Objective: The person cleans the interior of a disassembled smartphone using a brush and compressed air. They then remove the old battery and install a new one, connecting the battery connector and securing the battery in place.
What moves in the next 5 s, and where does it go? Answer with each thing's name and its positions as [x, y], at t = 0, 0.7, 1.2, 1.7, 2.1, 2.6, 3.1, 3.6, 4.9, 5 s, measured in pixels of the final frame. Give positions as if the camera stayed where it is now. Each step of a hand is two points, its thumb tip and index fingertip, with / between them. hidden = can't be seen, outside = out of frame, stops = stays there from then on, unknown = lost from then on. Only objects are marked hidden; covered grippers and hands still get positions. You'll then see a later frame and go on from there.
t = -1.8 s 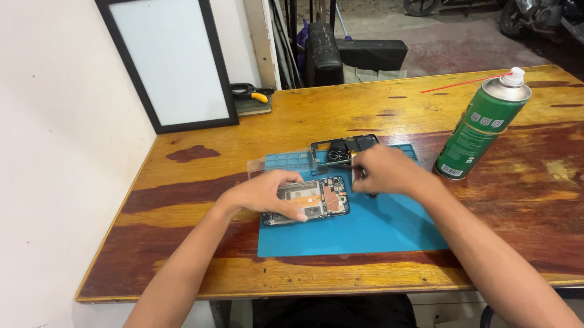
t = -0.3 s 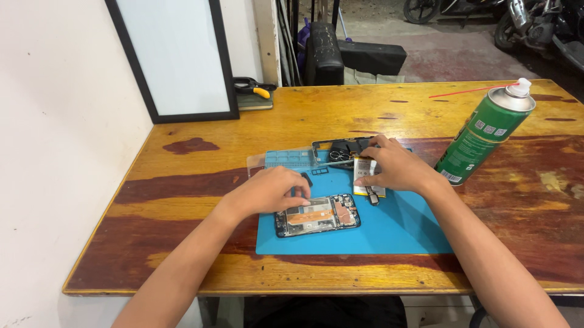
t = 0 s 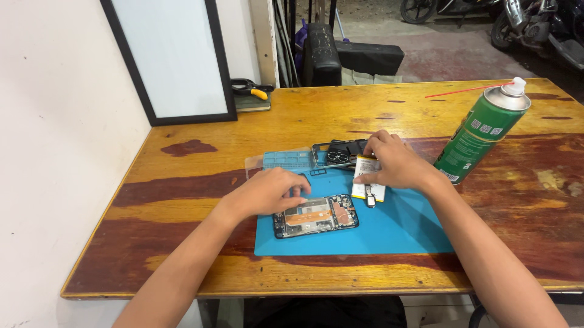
white phone battery with yellow edges: [369, 179] [351, 160] [321, 214] [316, 201] [311, 198] [313, 189] [312, 186] [311, 196] [310, 211] [309, 212]
left hand: [303, 202]/[306, 195] [304, 206]/[303, 198] [302, 202]/[306, 190] [295, 197]/[308, 189] [290, 198]/[306, 188] [290, 200]/[303, 184] [300, 202]/[295, 189] [286, 195]/[304, 188] [291, 200]/[301, 195] [289, 199]/[297, 195]
right hand: [359, 183]/[368, 155] [355, 143]/[363, 137] [322, 195]/[312, 198] [328, 187]/[316, 180] [326, 188]/[320, 183] [328, 181]/[322, 176] [326, 182]/[326, 177] [326, 186]/[323, 184] [319, 212]/[309, 196] [317, 212]/[306, 195]

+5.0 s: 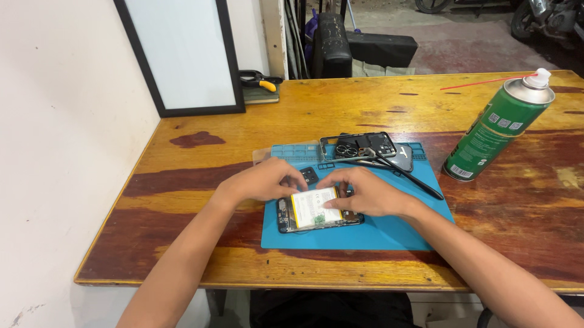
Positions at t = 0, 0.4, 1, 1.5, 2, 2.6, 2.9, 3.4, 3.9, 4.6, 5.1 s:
right hand: [325, 208]/[314, 190] [323, 217]/[313, 197] [321, 218]/[315, 199] [322, 221]/[315, 200] [323, 227]/[316, 201] [322, 226]/[319, 196] [321, 226]/[321, 192] [322, 228]/[319, 196] [327, 238]/[327, 197] [328, 239]/[332, 196] [327, 240]/[322, 195]

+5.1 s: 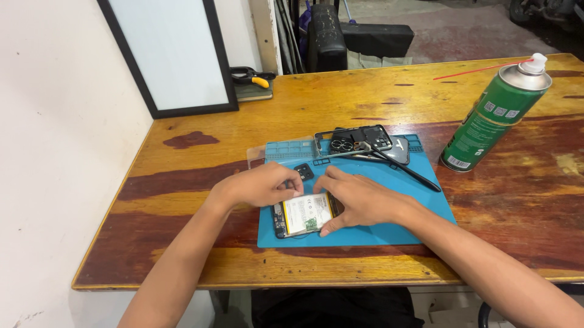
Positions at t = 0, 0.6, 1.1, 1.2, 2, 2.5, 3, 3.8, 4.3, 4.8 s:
opened smartphone chassis: [314, 213] [313, 212] [313, 212] [313, 212] [313, 212] [313, 211] [313, 212] [313, 212] [314, 212] [311, 202]
right hand: [324, 240]/[318, 193] [322, 235]/[316, 196] [322, 236]/[313, 193] [323, 234]/[313, 193] [325, 236]/[319, 195] [323, 234]/[314, 194] [324, 237]/[315, 196] [324, 237]/[313, 195] [323, 234]/[313, 199] [329, 217]/[316, 179]

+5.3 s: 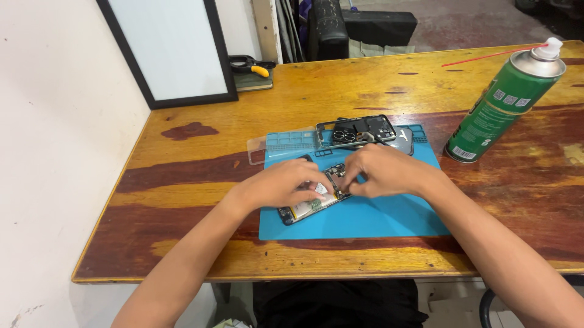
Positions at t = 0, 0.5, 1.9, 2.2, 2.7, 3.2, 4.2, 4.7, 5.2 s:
white phone battery with yellow edges: [310, 200] [309, 200] [317, 194] [317, 195] [318, 194] [316, 194] [320, 192] [315, 192] [315, 191]
left hand: [317, 200]/[330, 192] [318, 201]/[329, 190] [333, 219]/[334, 193] [336, 216]/[336, 191] [334, 213]/[335, 192] [335, 212]/[334, 192] [336, 203]/[336, 191] stops
right hand: [355, 189]/[343, 190] [356, 195]/[339, 194] [352, 185]/[339, 182] [350, 185]/[339, 183] [351, 183]/[338, 180] [352, 183]/[340, 180] [353, 183]/[340, 183] [350, 182]/[338, 180] [348, 182]/[337, 179]

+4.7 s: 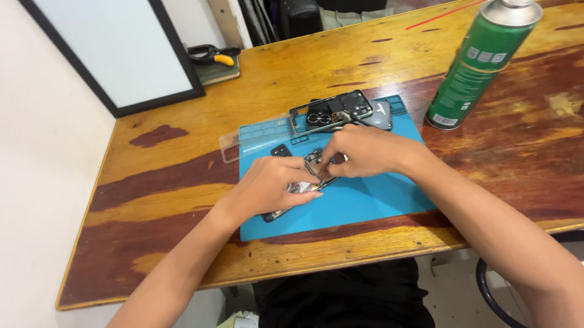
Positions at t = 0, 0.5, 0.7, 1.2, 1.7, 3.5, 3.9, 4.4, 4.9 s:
left hand: [318, 197]/[317, 183] [316, 196]/[316, 180] [314, 195]/[312, 183] [316, 196]/[309, 185] [312, 186]/[306, 174] [295, 217]/[321, 193] [301, 216]/[318, 203] [307, 208]/[310, 203] [305, 232]/[307, 201]

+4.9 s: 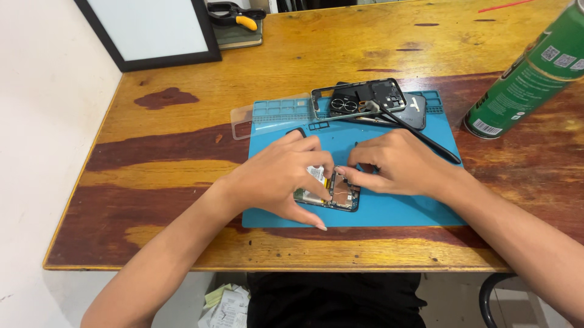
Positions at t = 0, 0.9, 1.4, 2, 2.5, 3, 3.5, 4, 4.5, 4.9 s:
left hand: [319, 235]/[325, 201] [324, 230]/[335, 201] [322, 224]/[328, 200] [325, 224]/[324, 199] [318, 222]/[322, 200] stops
right hand: [344, 175]/[356, 172] [342, 178]/[361, 176] [340, 178]/[355, 175] [342, 180]/[355, 177] [351, 223]/[338, 202] [342, 235]/[355, 207] [340, 234]/[341, 207] [338, 233]/[333, 203] [334, 242]/[336, 208] [334, 234]/[332, 204]

